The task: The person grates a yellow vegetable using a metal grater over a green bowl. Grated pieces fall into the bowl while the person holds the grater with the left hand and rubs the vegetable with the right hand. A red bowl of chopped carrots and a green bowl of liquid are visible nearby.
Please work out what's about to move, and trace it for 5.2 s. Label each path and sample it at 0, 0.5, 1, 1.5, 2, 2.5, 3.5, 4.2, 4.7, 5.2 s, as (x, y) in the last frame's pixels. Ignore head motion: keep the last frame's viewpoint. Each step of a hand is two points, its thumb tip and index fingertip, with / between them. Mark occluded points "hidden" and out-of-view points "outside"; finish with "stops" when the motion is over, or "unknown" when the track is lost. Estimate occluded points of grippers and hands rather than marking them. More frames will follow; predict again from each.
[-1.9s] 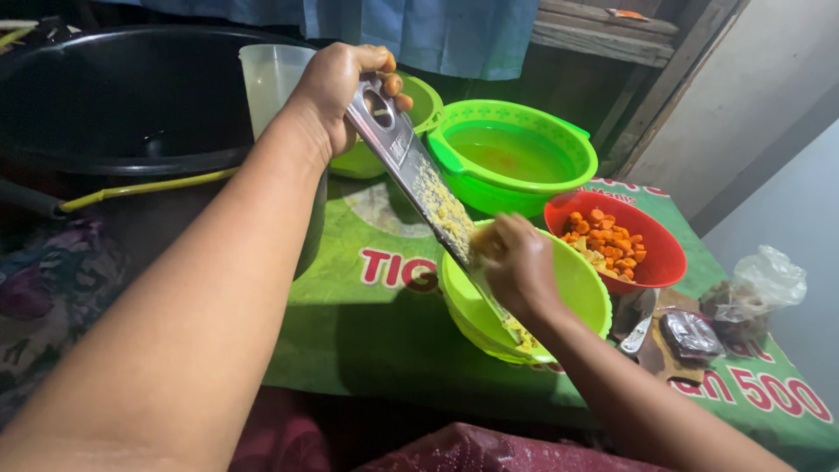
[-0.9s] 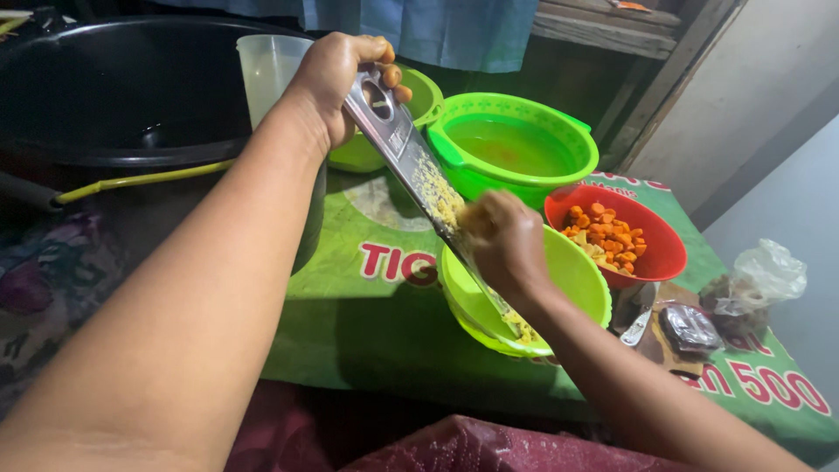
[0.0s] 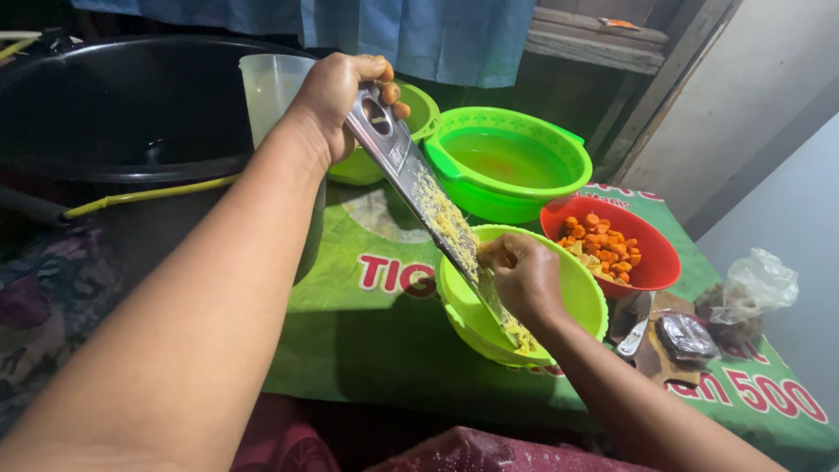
yellow ginger piece: (484, 256) (474, 238) (463, 229) (464, 224) (458, 213) (461, 212) (454, 209) (433, 186) (509, 275) (475, 223)
right hand: (501, 266)/(486, 250) (476, 240)/(474, 238) (468, 232)/(465, 229) (475, 229)/(468, 222) (475, 231)/(462, 216) (479, 233)/(462, 214) (475, 232)/(456, 211) (443, 188)/(441, 179) (513, 271)/(507, 272) (481, 218)/(476, 221)

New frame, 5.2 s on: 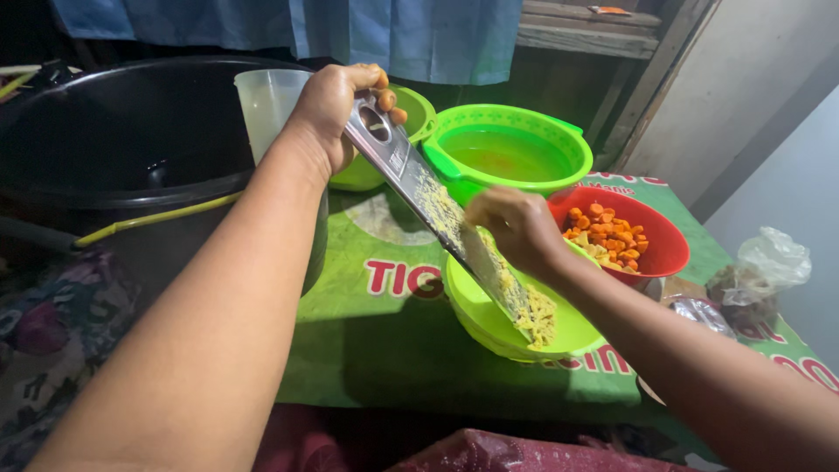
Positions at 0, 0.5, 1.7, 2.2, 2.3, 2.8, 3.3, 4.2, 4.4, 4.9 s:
yellow ginger piece: (471, 220) hidden (491, 250) (497, 253) (460, 220) (472, 219) (485, 233) (501, 260) (475, 223) (502, 256)
right hand: (477, 215)/(472, 219) (539, 247)/(528, 246) (504, 254)/(486, 249) (497, 254)/(493, 250) (477, 230)/(467, 221) (474, 233)/(472, 226) (494, 245)/(482, 239) (498, 259)/(492, 254) (482, 235)/(475, 227) (503, 254)/(502, 249)

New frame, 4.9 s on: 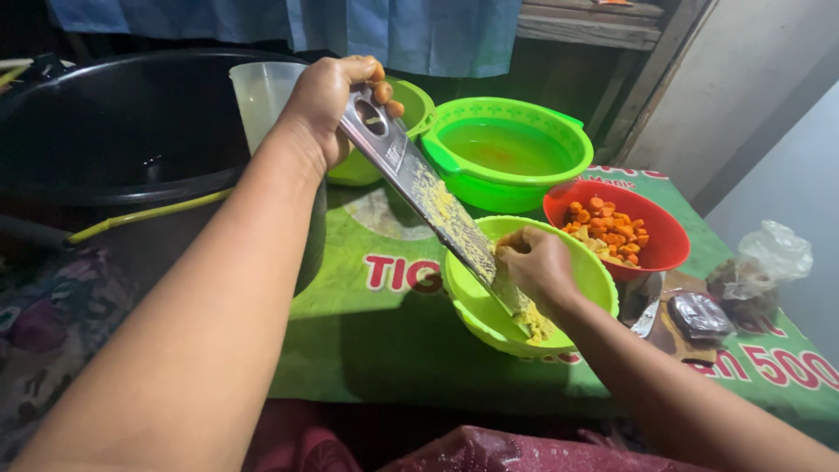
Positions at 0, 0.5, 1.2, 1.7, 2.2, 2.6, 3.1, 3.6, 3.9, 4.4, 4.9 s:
yellow ginger piece: (501, 252) (499, 257) (462, 224) (453, 224) (452, 223) (497, 264) (472, 234) (449, 221) (491, 260) stops
right hand: (502, 250)/(501, 245) (505, 256)/(499, 253) (471, 231)/(474, 231) (467, 232)/(461, 226) (466, 231)/(461, 223) (509, 267)/(495, 259) (475, 234)/(473, 237) (458, 220)/(456, 225) (490, 256)/(488, 255) (496, 262)/(491, 261) (500, 272)/(492, 264)

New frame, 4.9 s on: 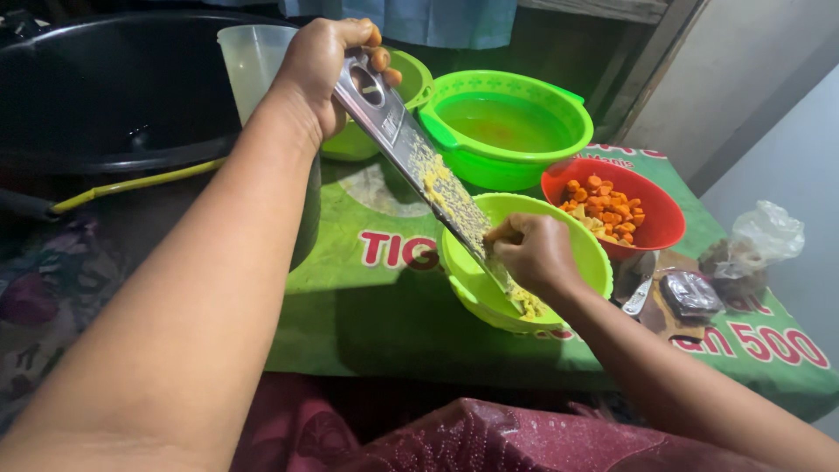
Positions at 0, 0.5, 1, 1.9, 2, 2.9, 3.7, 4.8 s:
yellow ginger piece: (490, 240) (468, 206) (456, 190) (484, 212) (466, 199) (471, 210) hidden hidden
right hand: (499, 245)/(492, 238) (474, 208)/(469, 204) (466, 194)/(464, 194) (486, 218)/(480, 212) (471, 205)/(473, 201) (474, 211)/(473, 212) (431, 157)/(426, 131) (537, 293)/(512, 273)

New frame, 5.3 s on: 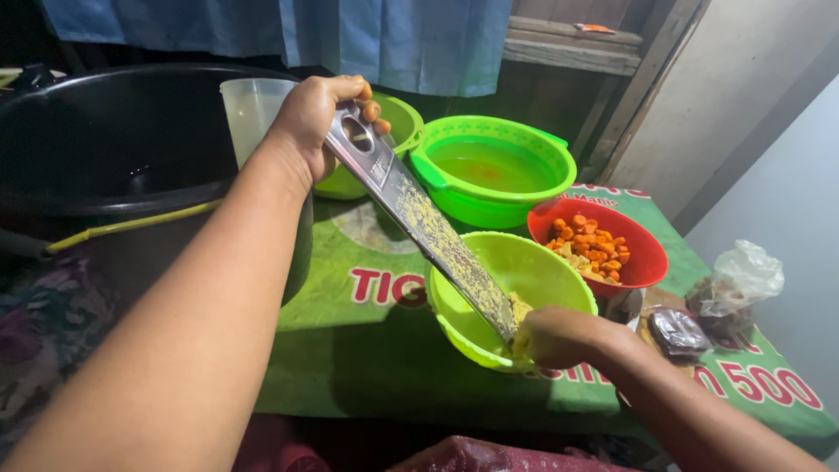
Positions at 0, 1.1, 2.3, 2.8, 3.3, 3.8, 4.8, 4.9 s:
yellow ginger piece: hidden hidden (454, 246) (448, 236) (441, 229) (430, 221) (429, 224) (438, 237)
right hand: (543, 363)/(532, 365) (568, 258)/(574, 250) (460, 248)/(452, 243) (455, 242)/(444, 236) (457, 241)/(440, 228) (440, 231)/(427, 219) (450, 243)/(436, 232) (453, 247)/(437, 237)

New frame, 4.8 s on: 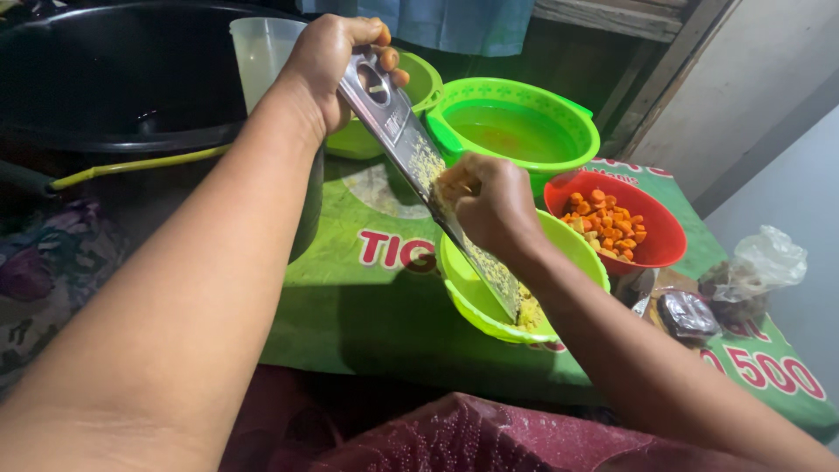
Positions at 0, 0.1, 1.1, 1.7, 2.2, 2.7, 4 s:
flat metal grater: (429, 181) (430, 183) (435, 184) (441, 183) stops
yellow ginger piece: (447, 185) (455, 199) (470, 209) (494, 234) (488, 224) (480, 210) (493, 218)
right hand: (467, 205)/(453, 193) (470, 210)/(454, 198) (482, 224)/(468, 211) (497, 235)/(497, 233) (487, 223)/(495, 230) (479, 211)/(488, 220) (493, 220)/(493, 225)

